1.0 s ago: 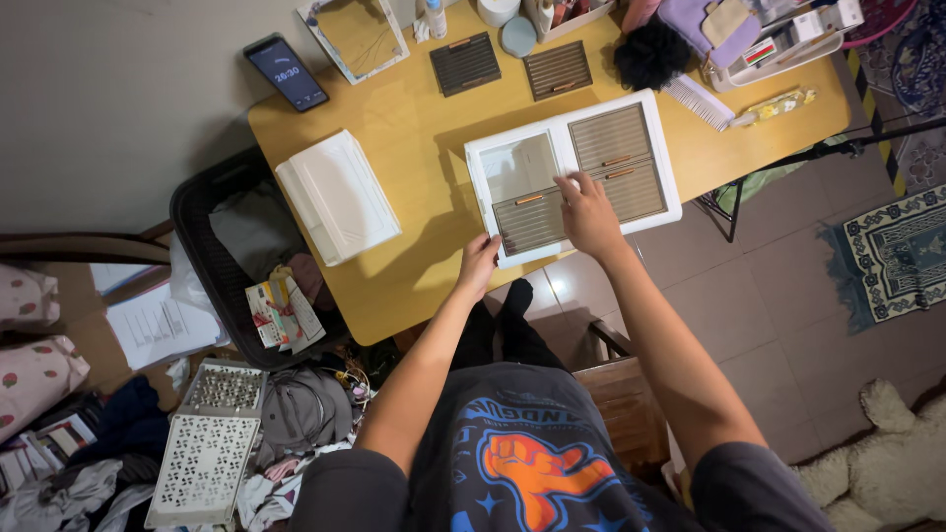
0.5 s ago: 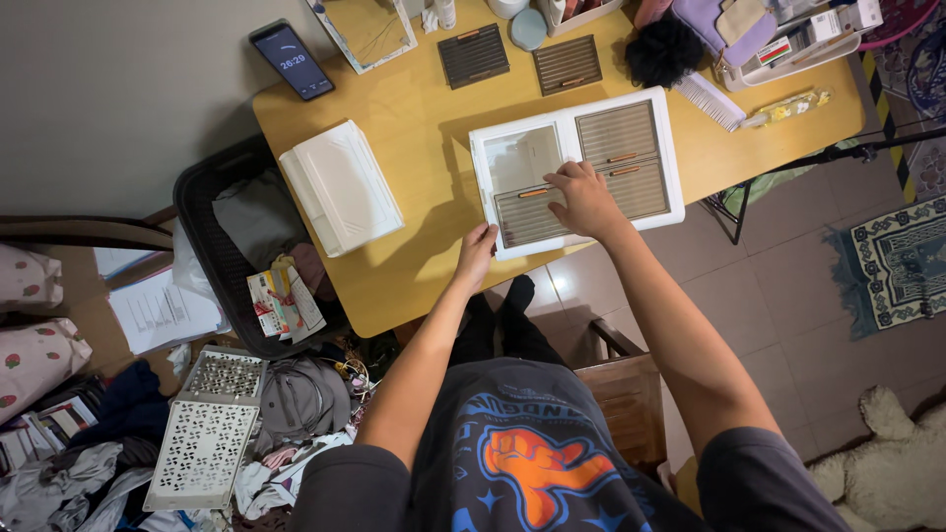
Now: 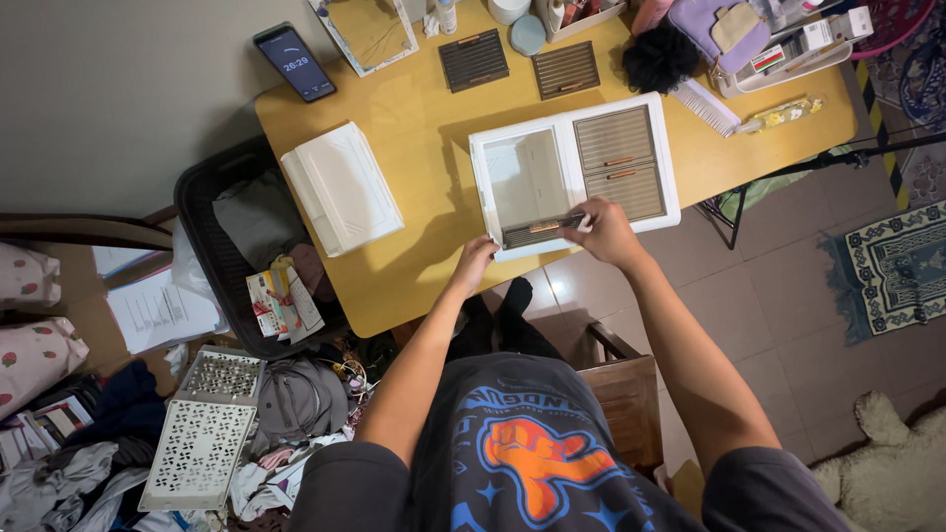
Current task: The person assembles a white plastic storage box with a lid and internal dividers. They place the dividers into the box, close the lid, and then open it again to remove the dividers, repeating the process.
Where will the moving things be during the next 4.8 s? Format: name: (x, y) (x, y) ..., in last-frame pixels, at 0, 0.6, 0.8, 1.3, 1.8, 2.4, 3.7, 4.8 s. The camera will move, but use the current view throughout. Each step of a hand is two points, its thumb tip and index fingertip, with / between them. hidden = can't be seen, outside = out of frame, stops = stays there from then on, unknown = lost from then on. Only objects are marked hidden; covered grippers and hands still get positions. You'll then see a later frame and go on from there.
smoky brown ribbed door panel with copper handle: (540, 231) (537, 235) (534, 230) (535, 230) (535, 229) (527, 225) (520, 239) (525, 227)
right hand: (561, 235)/(564, 221) (552, 240)/(562, 233) (553, 240)/(577, 238) (554, 238)/(576, 239) (551, 239)/(570, 241) (537, 233)/(541, 193) (513, 241)/(513, 229) (547, 225)/(556, 214)

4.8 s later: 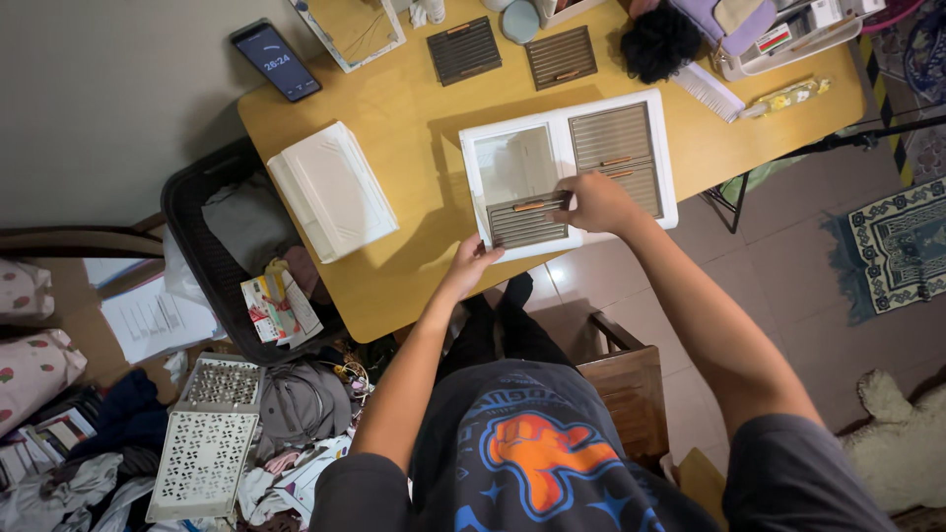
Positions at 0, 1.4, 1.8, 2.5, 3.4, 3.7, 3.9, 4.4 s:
smoky brown ribbed door panel with copper handle: (528, 220) (539, 220) (532, 217) (529, 241) (526, 240) stops
left hand: (499, 251)/(501, 237) (512, 231)/(507, 214) (501, 231)/(485, 210) (505, 255)/(509, 246) (506, 258)/(508, 246) (505, 260)/(506, 249) stops
right hand: (550, 218)/(559, 206) (563, 232)/(596, 189) (536, 216)/(550, 168) (527, 242)/(536, 229) (525, 247)/(525, 244) (531, 245)/(525, 240) (529, 244)/(524, 240) (518, 238)/(516, 233)

